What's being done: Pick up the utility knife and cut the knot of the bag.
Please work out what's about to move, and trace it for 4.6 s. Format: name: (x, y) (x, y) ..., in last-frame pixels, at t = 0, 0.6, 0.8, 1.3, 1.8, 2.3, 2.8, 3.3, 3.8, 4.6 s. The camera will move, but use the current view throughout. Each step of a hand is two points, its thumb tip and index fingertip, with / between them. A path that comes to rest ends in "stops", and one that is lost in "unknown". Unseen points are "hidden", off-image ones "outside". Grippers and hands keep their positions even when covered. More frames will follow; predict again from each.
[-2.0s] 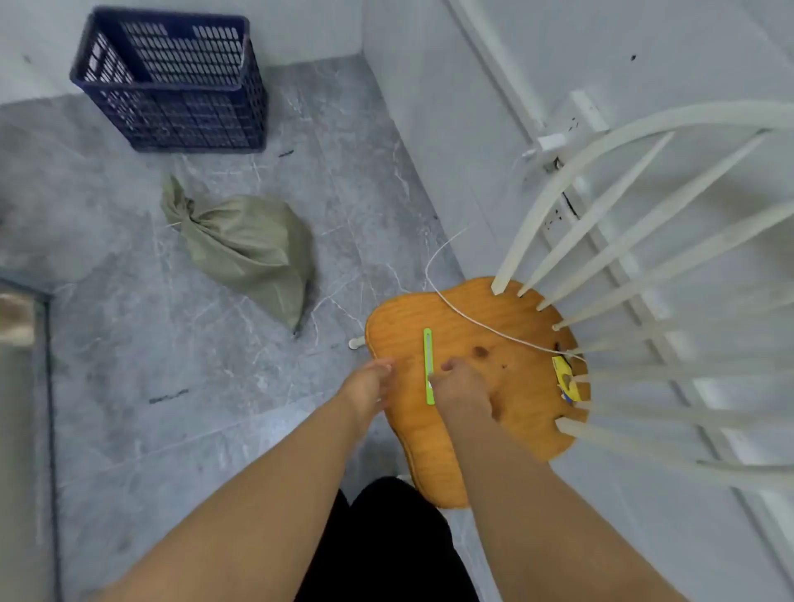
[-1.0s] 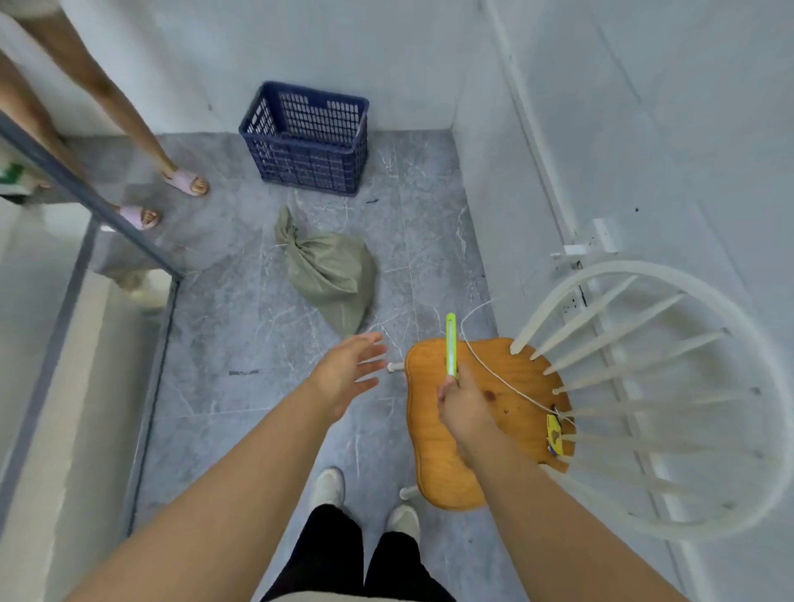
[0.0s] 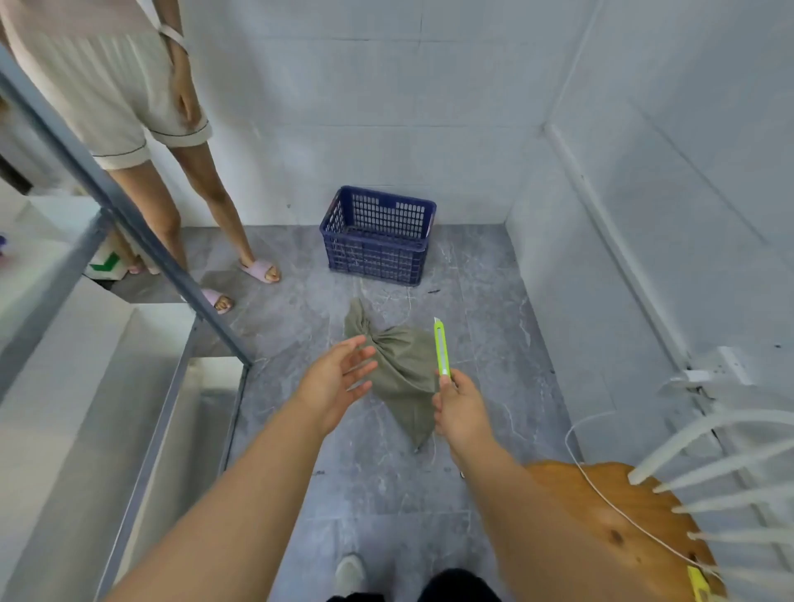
green utility knife: (442, 351) (421, 257) (421, 255) (400, 264) (386, 307) (392, 317) (402, 314) (410, 307) stops
gray-green woven sack: (403, 370) (403, 370) (403, 370) (403, 370) (403, 370) (389, 365) (394, 367) (395, 348) (400, 353) (402, 354)
left hand: (354, 343)/(370, 339) (349, 263)/(360, 261) (346, 258)/(356, 254) (335, 252)/(341, 250) (352, 314)/(358, 309) (369, 336)/(361, 334) (388, 331)/(381, 321) (390, 314)/(385, 304) (395, 319)/(394, 312) (391, 321)/(394, 311)
right hand: (443, 378)/(429, 379) (424, 276)/(415, 282) (420, 265)/(413, 267) (400, 274)/(399, 262) (388, 304)/(381, 300) (392, 311)/(385, 315) (399, 308)/(393, 307) (403, 299)/(396, 300) (403, 297)/(398, 303) (396, 305)/(400, 309)

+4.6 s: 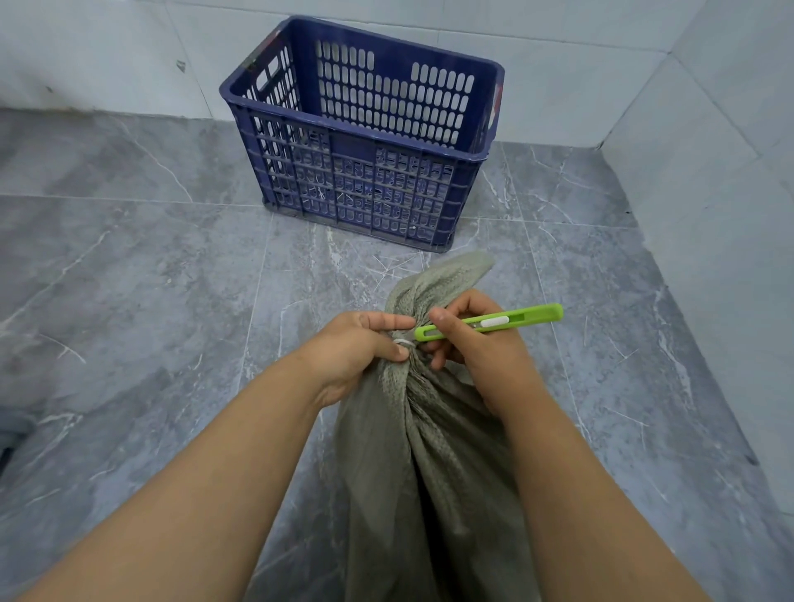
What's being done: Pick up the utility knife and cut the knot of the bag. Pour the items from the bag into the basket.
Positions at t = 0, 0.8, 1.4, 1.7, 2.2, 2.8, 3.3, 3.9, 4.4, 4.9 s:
green utility knife: (489, 323) (496, 338) (490, 345) (504, 350) (528, 318) (499, 331) (564, 346) hidden hidden (525, 416)
gray-green woven sack: (432, 453) (435, 455) (430, 457) (421, 456) (403, 426) (412, 423) (414, 413) (412, 420) (415, 416) (393, 410)
left hand: (405, 360)/(420, 327) (410, 357)/(439, 342) (401, 360)/(419, 344) (349, 349)/(369, 326) (369, 336)/(377, 307) (391, 326)/(396, 296) (387, 322)/(386, 292) (388, 325)/(390, 296) (381, 306)/(379, 292) (354, 324)/(348, 372)
right hand: (430, 309)/(446, 327) (448, 341)/(471, 346) (436, 351)/(466, 354) (460, 358)/(495, 358) (482, 296)/(476, 286) (495, 305)/(502, 287) (556, 361)/(545, 363) (516, 444)/(527, 431) (476, 342)/(465, 347) (460, 358)/(462, 377)

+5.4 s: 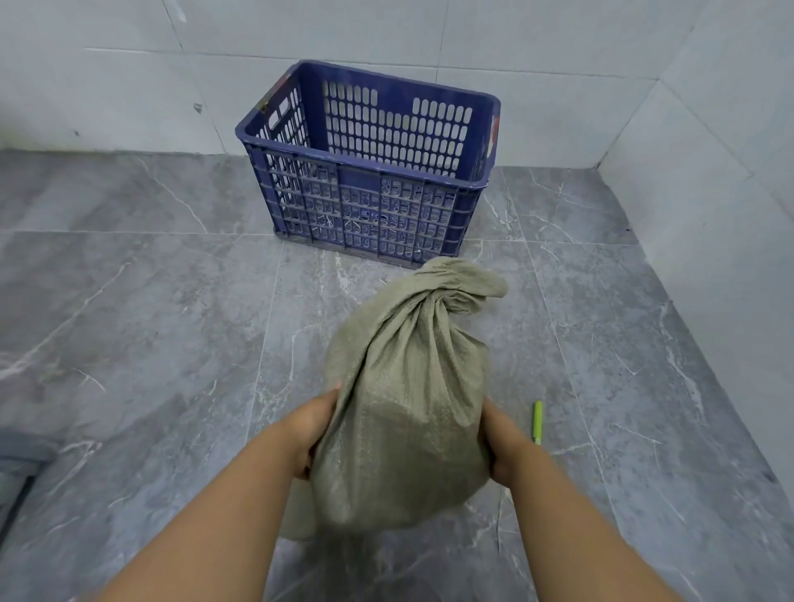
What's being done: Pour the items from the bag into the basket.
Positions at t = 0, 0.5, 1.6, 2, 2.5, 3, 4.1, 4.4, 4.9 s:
gray-green woven sack: (403, 403) (422, 276) hidden hidden hidden hidden outside outside outside
left hand: (361, 376)/(371, 421) (215, 249)/(294, 299) unknown
right hand: (463, 383)/(439, 406) (592, 280)/(517, 303) unknown

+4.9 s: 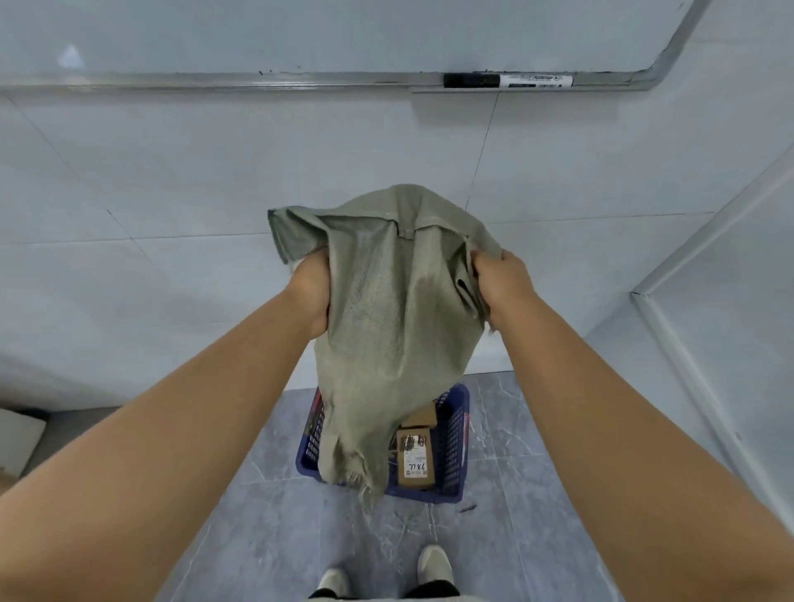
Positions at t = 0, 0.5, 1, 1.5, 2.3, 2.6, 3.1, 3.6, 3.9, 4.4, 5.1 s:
gray-green woven sack: (395, 317) (403, 271) (412, 294) (399, 302) (397, 311) (415, 303) (430, 288) (397, 315) (384, 353) (385, 463) (457, 435)
left hand: (346, 238)/(374, 252) (337, 212)/(320, 213) (323, 232)/(306, 234) (276, 232)/(289, 214) (350, 241)/(359, 229) (456, 273)/(417, 193) (387, 121)/(358, 104) (336, 293)/(324, 289) (276, 332)/(277, 333) (229, 359)/(217, 377) (239, 432)/(236, 432)
right hand: (470, 242)/(468, 250) (531, 219)/(528, 230) (540, 228)/(535, 247) (543, 238)/(548, 245) (503, 223)/(513, 201) (464, 159)/(447, 162) (500, 257)/(487, 261) (495, 301)/(484, 304) (514, 341)/(512, 351) (572, 362)/(565, 406) (622, 331)/(612, 336)

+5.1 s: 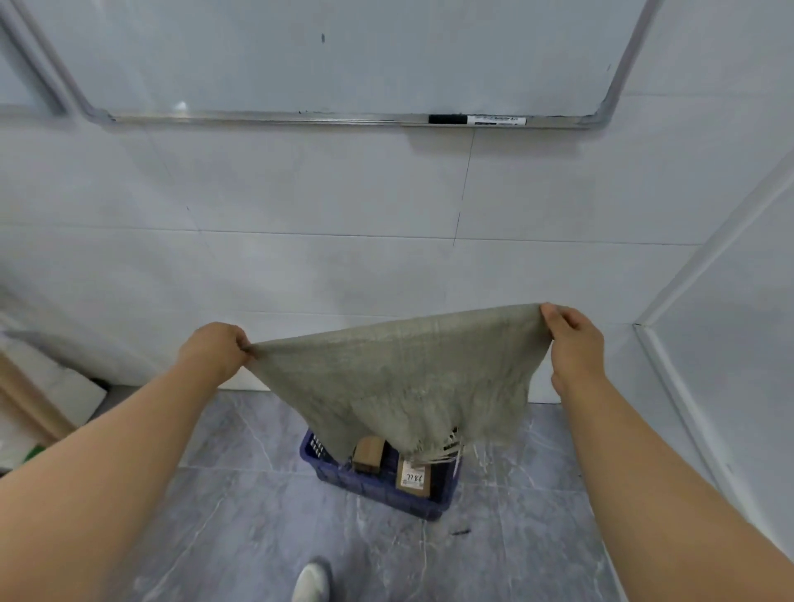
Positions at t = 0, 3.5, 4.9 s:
gray-green woven sack: (407, 376) (355, 308) (323, 355)
left hand: (247, 356)/(244, 356) (236, 298)/(232, 301) (277, 274)/(281, 275)
right hand: (546, 304)/(540, 309) (432, 325)/(423, 325) (377, 347)/(403, 278)

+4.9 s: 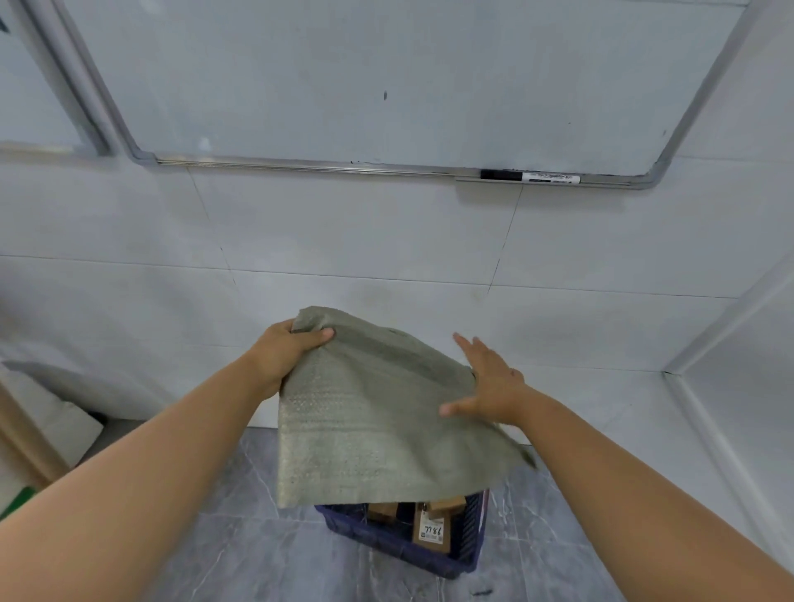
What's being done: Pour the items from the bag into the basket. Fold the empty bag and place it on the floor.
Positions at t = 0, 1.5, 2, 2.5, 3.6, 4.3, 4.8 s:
gray-green woven sack: (378, 420) (224, 448) (164, 453) (151, 462) (194, 520) (213, 514) (213, 514)
left hand: (334, 333)/(334, 331) (83, 452)/(94, 449) (20, 444)/(22, 445) (44, 510)/(48, 487) (151, 548)/(150, 540) (113, 485)/(111, 481) (12, 435)/(15, 419)
right hand: (437, 413)/(456, 334) (268, 370)/(296, 358) (222, 381)/(245, 368) (191, 415)/(196, 389) (213, 487)/(211, 477) (182, 438)/(188, 432) (167, 385)/(170, 376)

